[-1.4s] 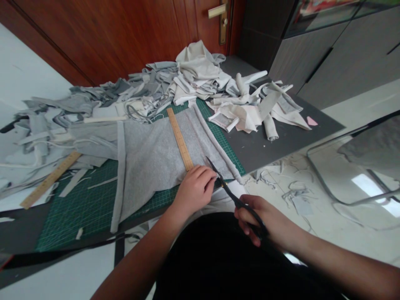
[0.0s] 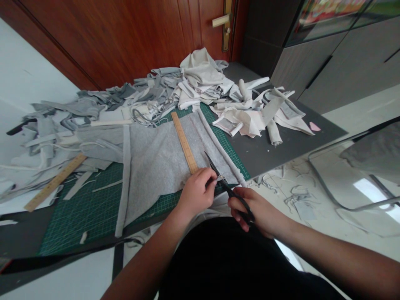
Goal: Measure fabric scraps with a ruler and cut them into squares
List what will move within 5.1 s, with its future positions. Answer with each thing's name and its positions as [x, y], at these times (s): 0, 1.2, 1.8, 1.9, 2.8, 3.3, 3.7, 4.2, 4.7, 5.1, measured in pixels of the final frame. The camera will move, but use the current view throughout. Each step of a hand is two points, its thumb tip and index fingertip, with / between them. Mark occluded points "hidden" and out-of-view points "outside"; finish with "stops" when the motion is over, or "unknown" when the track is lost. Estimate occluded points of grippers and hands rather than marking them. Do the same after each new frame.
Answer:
black scissors: [230, 192] [224, 184] [220, 180] [220, 179] [215, 169] [213, 166] [212, 163] [210, 161] [207, 156] [204, 153]
right hand: [231, 208]/[232, 205] [224, 199]/[224, 198] [214, 193]/[218, 191] [213, 192]/[217, 190] [208, 180]/[215, 185] [210, 177]/[215, 181] [212, 175]/[216, 180] [210, 171]/[216, 178] [206, 166]/[211, 172] [204, 163]/[209, 169]

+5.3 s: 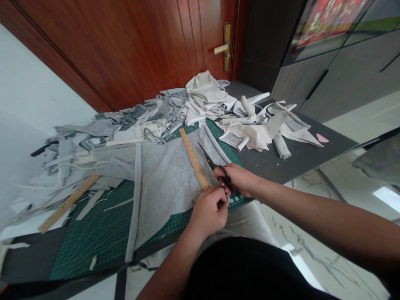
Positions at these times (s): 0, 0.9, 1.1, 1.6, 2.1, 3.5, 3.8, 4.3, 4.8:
black scissors: [214, 167] [210, 162] [208, 159] [206, 157] [204, 156] hidden [198, 144] [196, 143] [193, 139]
right hand: [214, 177]/[220, 183] [209, 169]/[215, 172] [207, 166]/[213, 169] [205, 165]/[211, 166] [204, 162]/[210, 165] unknown

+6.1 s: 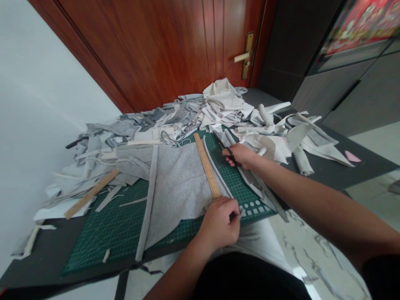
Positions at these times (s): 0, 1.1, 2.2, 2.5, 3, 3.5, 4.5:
black scissors: [226, 150] [277, 141] [291, 150] stops
wooden ruler: [207, 165] [202, 161] [145, 182] [121, 203] [114, 202] stops
large light gray fabric piece: [186, 185] [181, 186] [199, 182] [197, 183] [199, 171] [174, 97] [211, 190]
long gray fabric strip: [253, 180] [268, 184] stops
left hand: [236, 218]/[236, 221] [217, 183]/[209, 174] [132, 210]/[135, 194] [152, 219]/[161, 198] [163, 202]/[162, 200] [70, 35]/[53, 19] [169, 189]/[171, 189]
right hand: [222, 155]/[226, 156] [284, 150]/[285, 151] [238, 193]/[225, 187] [233, 193]/[225, 190] [244, 166]/[229, 164] [239, 17]/[242, 44] [244, 171]/[246, 170]

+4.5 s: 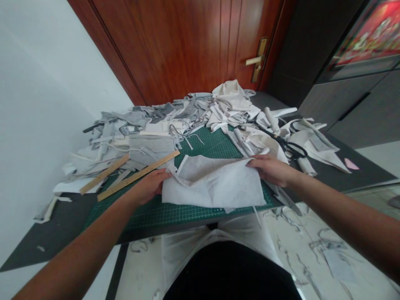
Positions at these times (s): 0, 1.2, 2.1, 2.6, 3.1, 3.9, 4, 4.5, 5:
large light gray fabric piece: [212, 182] [211, 171] [217, 136] [218, 143] [218, 145] [225, 153] [225, 157] [218, 165] [215, 156]
left hand: [176, 175]/[176, 177] [172, 177]/[176, 167] [159, 130]/[155, 124] [154, 137]/[154, 131] [152, 139]/[149, 130] [147, 153]/[151, 152] [143, 156]/[148, 155] [135, 162]/[144, 168] [173, 154]/[176, 158]
right hand: [246, 166]/[247, 165] [235, 191]/[230, 189] [241, 103]/[244, 106] [253, 108]/[256, 108] [266, 114]/[266, 116] [267, 119]/[268, 123] [266, 126]/[267, 127] [286, 136]/[277, 141] unknown

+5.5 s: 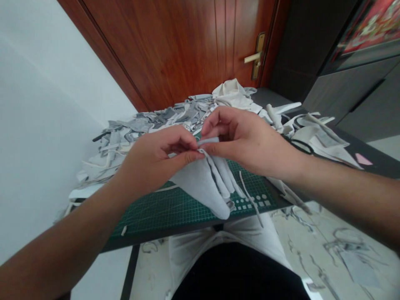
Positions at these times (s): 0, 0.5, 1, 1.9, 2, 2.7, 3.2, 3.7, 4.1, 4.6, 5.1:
large light gray fabric piece: [206, 181] [195, 196] [210, 192] [197, 211] [195, 211] [194, 202] [193, 204] [190, 207] [191, 210] [190, 209] [203, 209]
left hand: [201, 155]/[197, 154] [194, 163]/[194, 164] [196, 176]/[199, 185] [178, 186]/[188, 195] [177, 188]/[187, 196] [183, 189]/[188, 198] [179, 190]/[185, 198] [177, 190]/[184, 201] [178, 192]/[188, 202] [179, 191]/[186, 200] [193, 191]/[193, 191]
right hand: [201, 155]/[202, 139] [204, 170]/[208, 159] [206, 172]/[218, 158] [200, 178]/[207, 162] [201, 181]/[205, 162] [207, 174]/[210, 158] [207, 170]/[221, 158] [203, 184]/[212, 169] [199, 186]/[209, 179] [203, 179]/[204, 171] [194, 178]/[198, 177]

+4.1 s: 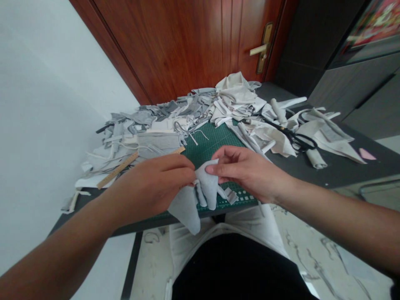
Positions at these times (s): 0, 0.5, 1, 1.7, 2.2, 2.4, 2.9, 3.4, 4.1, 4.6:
large light gray fabric piece: [196, 193] [196, 192] [209, 191] [208, 198] [230, 176] [220, 173] [211, 177] [204, 196] [211, 205] [202, 208]
left hand: [183, 177]/[192, 187] [185, 176]/[191, 185] [199, 174]/[198, 175] [206, 168]/[199, 168] [190, 193]/[182, 197] [180, 186]/[176, 185] [185, 179]/[190, 144] [200, 165]/[193, 167] [193, 177]/[196, 174] [196, 185]/[190, 182]
right hand: [204, 170]/[213, 166] [209, 162]/[209, 157] [201, 161]/[204, 161] [203, 180]/[204, 169] [246, 137]/[251, 129] [261, 135]/[261, 127] [230, 155]/[224, 155] [211, 176]/[208, 167] [214, 178]/[209, 172] [205, 197]/[209, 194]

